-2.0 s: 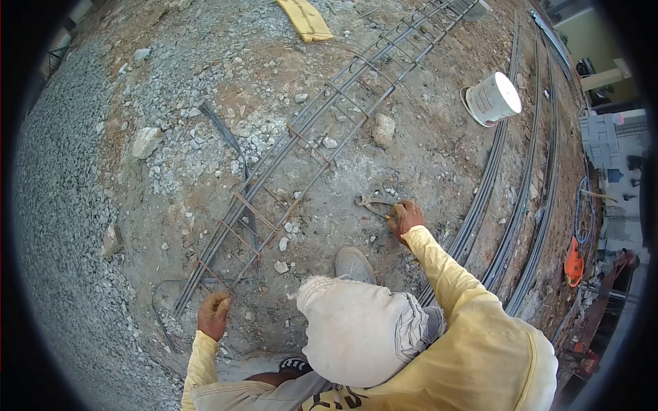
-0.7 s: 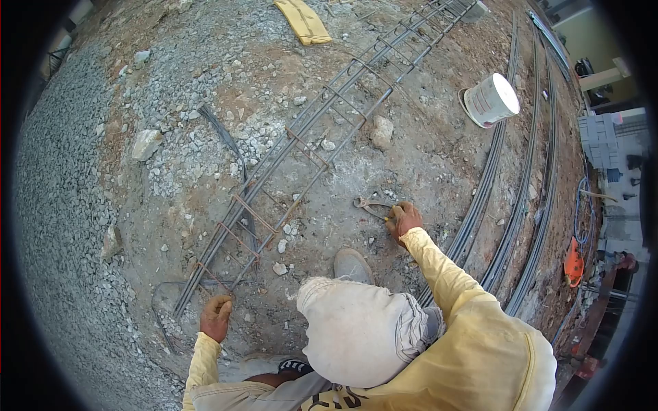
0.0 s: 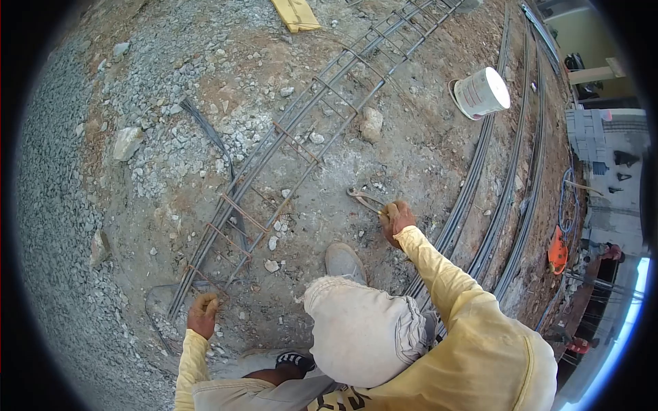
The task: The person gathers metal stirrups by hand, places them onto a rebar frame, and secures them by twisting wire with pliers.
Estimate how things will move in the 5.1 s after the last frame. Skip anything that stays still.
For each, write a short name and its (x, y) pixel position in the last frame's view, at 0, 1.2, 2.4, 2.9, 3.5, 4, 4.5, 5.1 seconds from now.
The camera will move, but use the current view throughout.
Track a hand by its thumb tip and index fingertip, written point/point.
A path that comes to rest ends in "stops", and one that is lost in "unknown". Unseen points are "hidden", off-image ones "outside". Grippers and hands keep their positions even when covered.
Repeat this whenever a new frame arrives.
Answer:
metal pliers with yellow-banded handles: (371, 203) (463, 112) (440, 42) (472, 49) (454, 59) outside (508, 54) (462, 47)
thin tie wire: hidden hidden hidden (448, 45) (456, 69) outside (484, 59) (454, 55)
bunch of thin tie wires: (209, 292) (262, 268) (382, 25) (431, 44) (459, 82) (439, 170) hidden hidden
left hand: (215, 303)/(215, 301) (291, 285)/(295, 282) (420, 19)/(416, 33) (458, 38)/(456, 46) (470, 66)/(470, 73) (428, 176)/(429, 172) (413, 37)/(413, 43) (419, 52)/(425, 59)
right hand: (384, 217)/(387, 213) (464, 118)/(463, 121) (446, 43)/(442, 52) (474, 48)/(473, 54) (456, 60)/(445, 63) outside (508, 56)/(503, 58) (462, 53)/(458, 55)

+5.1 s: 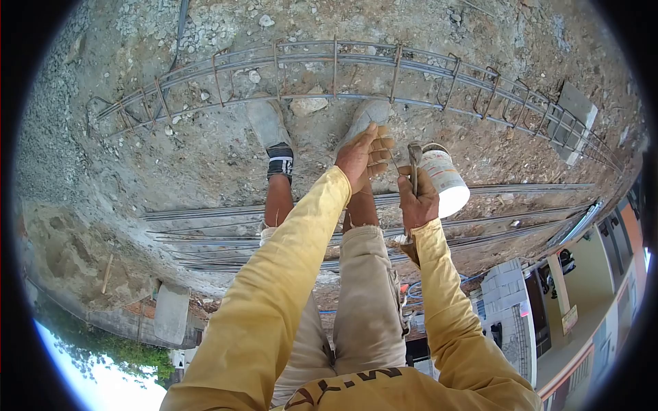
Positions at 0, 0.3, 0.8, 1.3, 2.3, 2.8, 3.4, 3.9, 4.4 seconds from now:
metal pliers with yellow-banded handles: (414, 177) (423, 154) (402, 124) (375, 114) (357, 109) (356, 105) (354, 105) (353, 107) (353, 112)
thin tie wire: (397, 170) (398, 131) (380, 110) (355, 108) (343, 112) (338, 100) stops
left hand: (374, 127)/(384, 132) (355, 119)/(346, 111) (359, 103)/(351, 92) (347, 110)/(348, 112) (346, 127)/(345, 131) (318, 90)/(325, 96) (321, 93)/(322, 97) (329, 87)/(330, 86) (325, 102)/(324, 99)
right hand: (401, 180)/(401, 174) (410, 151)/(407, 148) (389, 118)/(386, 119) (361, 103)/(361, 105) (344, 98)/(342, 98) (343, 106)/(342, 102) (341, 108)/(340, 105) (340, 110)/(339, 105) (341, 111)/(344, 110)

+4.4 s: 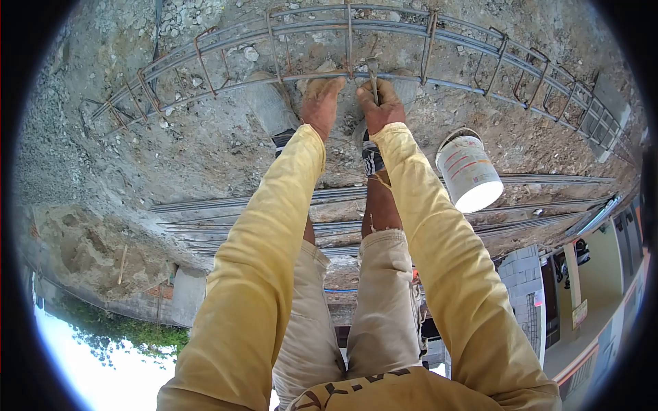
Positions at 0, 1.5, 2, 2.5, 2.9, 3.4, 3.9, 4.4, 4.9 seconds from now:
metal pliers with yellow-banded handles: (374, 92) (425, 144) (376, 124) (373, 122) (374, 139) (372, 118) (376, 130) (382, 129) (373, 128)
left hand: (338, 81)/(338, 77) (358, 86)/(350, 93) (351, 99)/(354, 95) (350, 100)/(349, 100) (372, 88)/(379, 106) (376, 109)/(372, 95) (324, 136)/(317, 119) (242, 158)/(233, 162) (187, 209)/(174, 196)
right hand: (359, 91)/(363, 90) (417, 147)/(423, 132) (382, 147)/(381, 123) (368, 140)/(377, 140) (381, 133)/(364, 159) (372, 137)/(382, 138) (364, 149)/(374, 154) (377, 150)/(392, 138) (379, 135)/(371, 156)

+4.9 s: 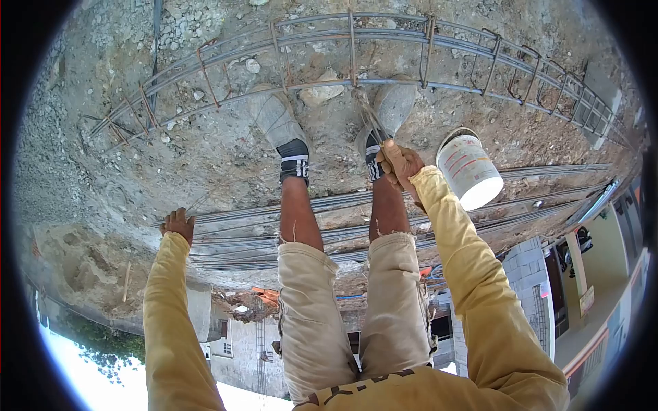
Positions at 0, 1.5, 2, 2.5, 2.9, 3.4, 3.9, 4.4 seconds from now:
metal pliers with yellow-banded handles: (378, 134) (384, 135) (405, 134) (386, 127) (382, 139) (381, 139) (372, 156) (413, 116)
thin tie wire: (355, 86) (356, 87) (357, 87) (355, 88) (355, 90) (354, 88) (352, 116) (378, 53)
left hand: (194, 223)/(180, 210) (377, 91)/(383, 103) (383, 84)/(384, 99) (375, 94)/(376, 105) (382, 103)/(379, 114) (374, 95)/(369, 110) (358, 127)/(361, 135) (385, 63)/(397, 68)
right hand: (385, 140)/(377, 161) (374, 165)/(382, 167) (397, 159)/(404, 156) (385, 149)/(396, 140) (373, 154)/(380, 168) (373, 168)/(381, 158) (374, 165)/(364, 164) (399, 134)/(395, 130)

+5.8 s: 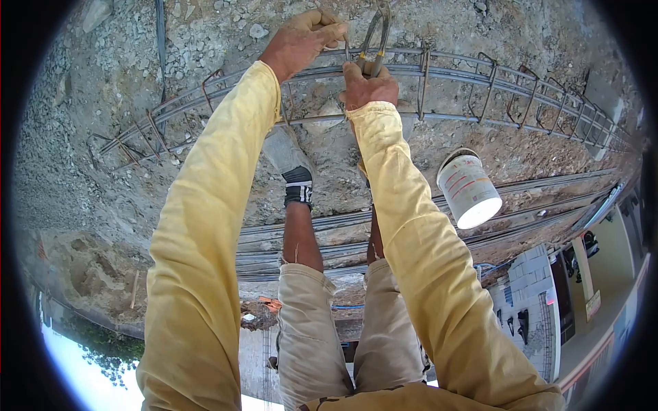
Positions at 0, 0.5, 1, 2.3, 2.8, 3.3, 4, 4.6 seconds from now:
metal pliers with yellow-banded handles: (372, 53) (373, 52) (371, 49) (371, 49) (371, 57) (349, 30) (367, 40) outside
thin tie wire: (347, 49) (344, 58) (344, 61) (347, 63) (351, 63) (352, 56) (363, 55) (352, 27)
left hand: (343, 29)/(341, 31) (333, 63)/(332, 55) (331, 60)/(333, 52) (340, 54)/(342, 51) (341, 58)/(340, 48) (344, 65)/(340, 52) (347, 54)/(344, 52) (346, 61)/(337, 50)
right hand: (347, 65)/(356, 69) (347, 65)/(353, 69) (346, 66)/(352, 70) (348, 71)/(355, 71) (350, 80)/(352, 78) (358, 63)/(373, 58) (386, 72)/(393, 67) (346, 3)/outside

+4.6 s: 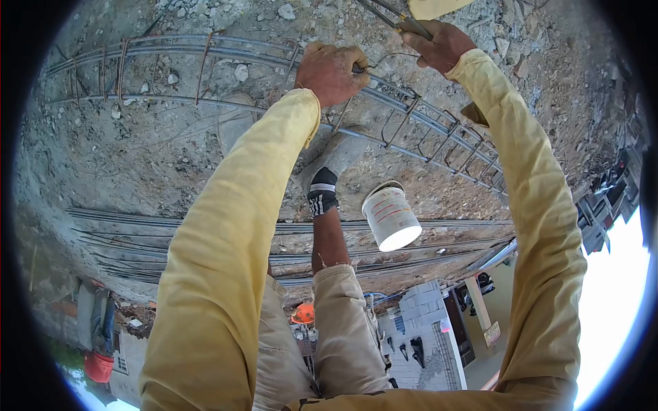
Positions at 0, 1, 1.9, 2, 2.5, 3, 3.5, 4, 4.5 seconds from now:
metal pliers with yellow-banded handles: (396, 21) (391, 31) (419, 72) (417, 74) (407, 102) (417, 117) hidden hidden hidden
thin tie wire: (389, 55) (358, 65) (380, 74) (408, 122) (390, 145) hidden hidden hidden hidden
left hand: (366, 78)/(360, 66) (362, 75)/(351, 67) (360, 77)/(351, 67) (360, 77)/(351, 68) (355, 85)/(350, 67) (397, 87)/(414, 120) (416, 76)/(424, 83) (410, 59)/(421, 65) (391, 54)/(408, 59)
right hand: (403, 38)/(402, 28) (439, 19)/(390, 19) (437, 92)/(463, 98) (434, 97)/(461, 102) (412, 130)/(437, 140) (406, 107)/(422, 142) (407, 87)/(420, 112) (401, 76)/(416, 92) (380, 82)/(396, 90)

